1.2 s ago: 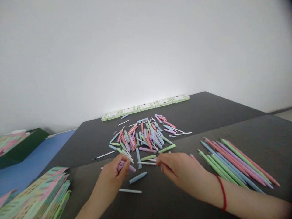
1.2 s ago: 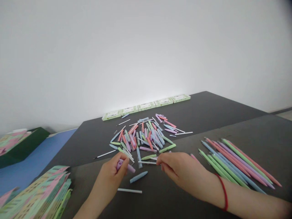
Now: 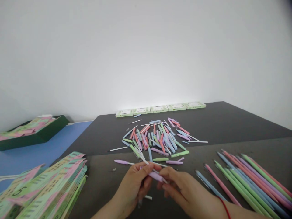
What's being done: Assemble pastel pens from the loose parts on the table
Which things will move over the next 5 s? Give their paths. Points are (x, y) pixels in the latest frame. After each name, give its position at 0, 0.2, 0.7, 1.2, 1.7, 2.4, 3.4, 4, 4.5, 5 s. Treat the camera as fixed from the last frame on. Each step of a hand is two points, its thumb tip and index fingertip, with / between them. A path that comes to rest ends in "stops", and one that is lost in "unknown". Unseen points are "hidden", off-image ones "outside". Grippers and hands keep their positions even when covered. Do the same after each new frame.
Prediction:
purple pen barrel: (132, 178) (131, 182) (134, 186) (157, 192) (157, 192) (154, 188) (145, 173) (136, 165) (139, 168) (138, 172)
purple pen grip section: (156, 176) (142, 158) (145, 162) (168, 208) (167, 208) (165, 205) (160, 181) (150, 165) (154, 170) (157, 172)
white ink refill: (151, 168) (146, 163) (149, 167) (165, 184) (165, 184) (162, 181) (155, 174) hidden hidden (164, 173)
left hand: (152, 163)/(158, 169) (141, 151)/(144, 157) (143, 153)/(147, 159) (174, 193)/(176, 213) (173, 195)/(175, 217) (169, 187)/(172, 209) (157, 167)/(159, 176) (144, 157)/(143, 165) (149, 162)/(146, 168) (153, 171)/(151, 172)
right hand: (165, 182)/(161, 182) (166, 169)/(164, 168) (166, 167)/(163, 167) (164, 159)/(169, 163) (160, 170)/(163, 171) (158, 172)/(161, 175) (159, 184)/(157, 192) unknown

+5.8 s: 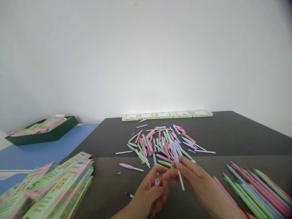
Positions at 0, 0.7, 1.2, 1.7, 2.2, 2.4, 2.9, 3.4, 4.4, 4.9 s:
purple pen barrel: (157, 184) (162, 209) (165, 205) (160, 191) (153, 195) (153, 190) (160, 193) (160, 193) (161, 195) hidden
purple pen grip section: (175, 155) (176, 172) (175, 181) (166, 177) (166, 168) (167, 168) (171, 192) stops
white ink refill: (180, 175) (170, 191) (168, 196) hidden hidden hidden hidden hidden hidden hidden
left hand: (169, 189)/(168, 175) (173, 213)/(180, 198) (171, 211)/(180, 186) (166, 194)/(174, 178) (163, 171)/(168, 182) (163, 172)/(165, 185) (165, 198)/(165, 192) (160, 196)/(162, 189) (161, 198)/(167, 197) (162, 197)/(164, 199)
right hand: (175, 166)/(172, 175) (172, 185)/(158, 186) (170, 193)/(158, 191) (163, 183)/(154, 173) (161, 180)/(155, 172) (168, 178)/(162, 164) (176, 195)/(176, 197) (175, 197)/(176, 201) (175, 194)/(178, 203) (174, 195)/(177, 204)

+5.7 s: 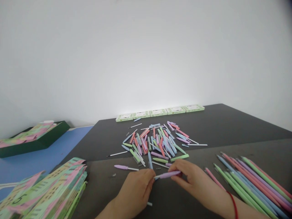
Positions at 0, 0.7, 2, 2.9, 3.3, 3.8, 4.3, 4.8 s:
purple pen barrel: hidden (139, 171) hidden (123, 168) (118, 166) (145, 194) (150, 180) (155, 186)
purple pen grip section: (170, 174) (174, 170) (182, 211) stops
white ink refill: (157, 177) (148, 162) (160, 175) (121, 143) (111, 141) (156, 170) (162, 169) (164, 175)
purple pen grip section: (121, 167) (121, 167) (121, 167) (129, 161) (132, 159) (179, 156) (177, 151) (178, 154)
white ink refill: (133, 169) (133, 169) (133, 169) (135, 170) (144, 169) (177, 178) (176, 173) (194, 171)
purple pen grip section: (169, 165) (169, 165) (181, 168) (171, 164) stops
left hand: (152, 178)/(153, 186) (146, 167)/(146, 175) (154, 179)/(153, 189) (125, 148)/(127, 153) (119, 147)/(121, 151) (156, 179)/(159, 186) (155, 178)/(159, 177) (159, 187)/(164, 181)
right hand: (174, 175)/(170, 175) (176, 169)/(174, 170) (184, 170)/(181, 171) (140, 173)/(140, 169) (135, 161)/(137, 165) (177, 161)/(177, 165) (170, 155)/(173, 160) (170, 156)/(167, 157)

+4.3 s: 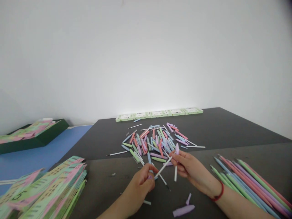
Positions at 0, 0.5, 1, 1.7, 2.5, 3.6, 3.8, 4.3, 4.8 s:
purple pen barrel: (150, 179) (154, 185) (154, 183) (153, 183) (153, 179) (155, 188) (156, 187) hidden hidden
white ink refill: (162, 168) (164, 174) (159, 180) (158, 179) hidden hidden hidden (150, 170) (151, 161)
purple pen grip section: (177, 151) (178, 154) (174, 165) (171, 171) (163, 174) (163, 184) (163, 185) (176, 165) (174, 164)
white ink refill: (176, 173) (190, 187) stops
left hand: (155, 178)/(158, 177) (158, 186)/(163, 180) (157, 186)/(162, 179) (156, 184)/(160, 181) (156, 180)/(157, 183) (157, 190)/(160, 187) (157, 190)/(159, 187) (146, 172)/(143, 177) (146, 167)/(147, 176)
right hand: (170, 155)/(172, 160) (170, 156)/(167, 157) (165, 168)/(162, 169) (164, 174)/(161, 178) (166, 179)/(164, 172) (166, 181)/(170, 191) (167, 183)/(170, 192) (181, 164)/(179, 165) (177, 164)/(175, 164)

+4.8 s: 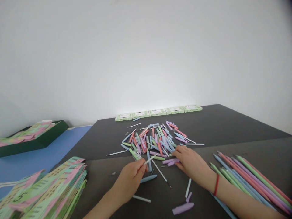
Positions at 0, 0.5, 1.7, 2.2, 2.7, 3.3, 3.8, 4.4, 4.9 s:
purple pen barrel: hidden hidden (141, 184) (142, 189) (152, 189) hidden hidden hidden hidden
white ink refill: (150, 160) (152, 158) (161, 168) stops
purple pen grip section: (173, 162) hidden (178, 181) stops
white ink refill: (161, 173) (161, 167) (180, 141) (163, 185) (158, 186) (149, 163) (149, 163) (152, 167) (152, 167)
left hand: (145, 166)/(146, 175) (151, 166)/(155, 172) (145, 185)/(151, 174) (145, 192)/(151, 175) (155, 193)/(162, 184) (149, 169)/(149, 180) (149, 169)/(150, 180) (152, 172)/(153, 183) (152, 172)/(154, 183)
right hand: (176, 162)/(174, 162) (171, 169)/(169, 169) (176, 145)/(174, 150) (174, 189)/(181, 195) (173, 193)/(172, 196) (158, 172)/(155, 174) (162, 156)/(163, 160) stops

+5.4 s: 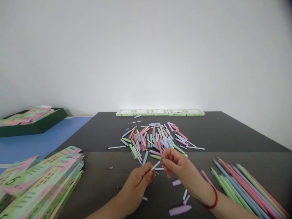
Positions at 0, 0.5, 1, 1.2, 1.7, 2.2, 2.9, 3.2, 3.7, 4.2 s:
purple pen grip section: (180, 210) (178, 213) (189, 170) (187, 166) (222, 172) (189, 166) (176, 170) (165, 179) (164, 181) (165, 183)
white ink refill: (156, 165) (152, 162) (156, 167) (157, 168) (159, 173) (158, 172) (160, 174) hidden hidden hidden
left hand: (154, 170)/(154, 183) (153, 167)/(152, 178) (153, 171)/(152, 182) (152, 173)/(150, 183) (154, 177)/(154, 188) (154, 176)/(153, 186) (155, 179)/(154, 186) (153, 187)/(159, 180) (153, 185)/(157, 181) (156, 187)/(158, 187)
right hand: (161, 160)/(163, 162) (186, 204)/(179, 201) (188, 173)/(186, 176) (188, 166)/(186, 166) (219, 167)/(218, 171) (189, 165)/(186, 164) (176, 172)/(174, 171) (164, 182)/(162, 183) (161, 182)/(161, 186) (161, 185)/(159, 187)

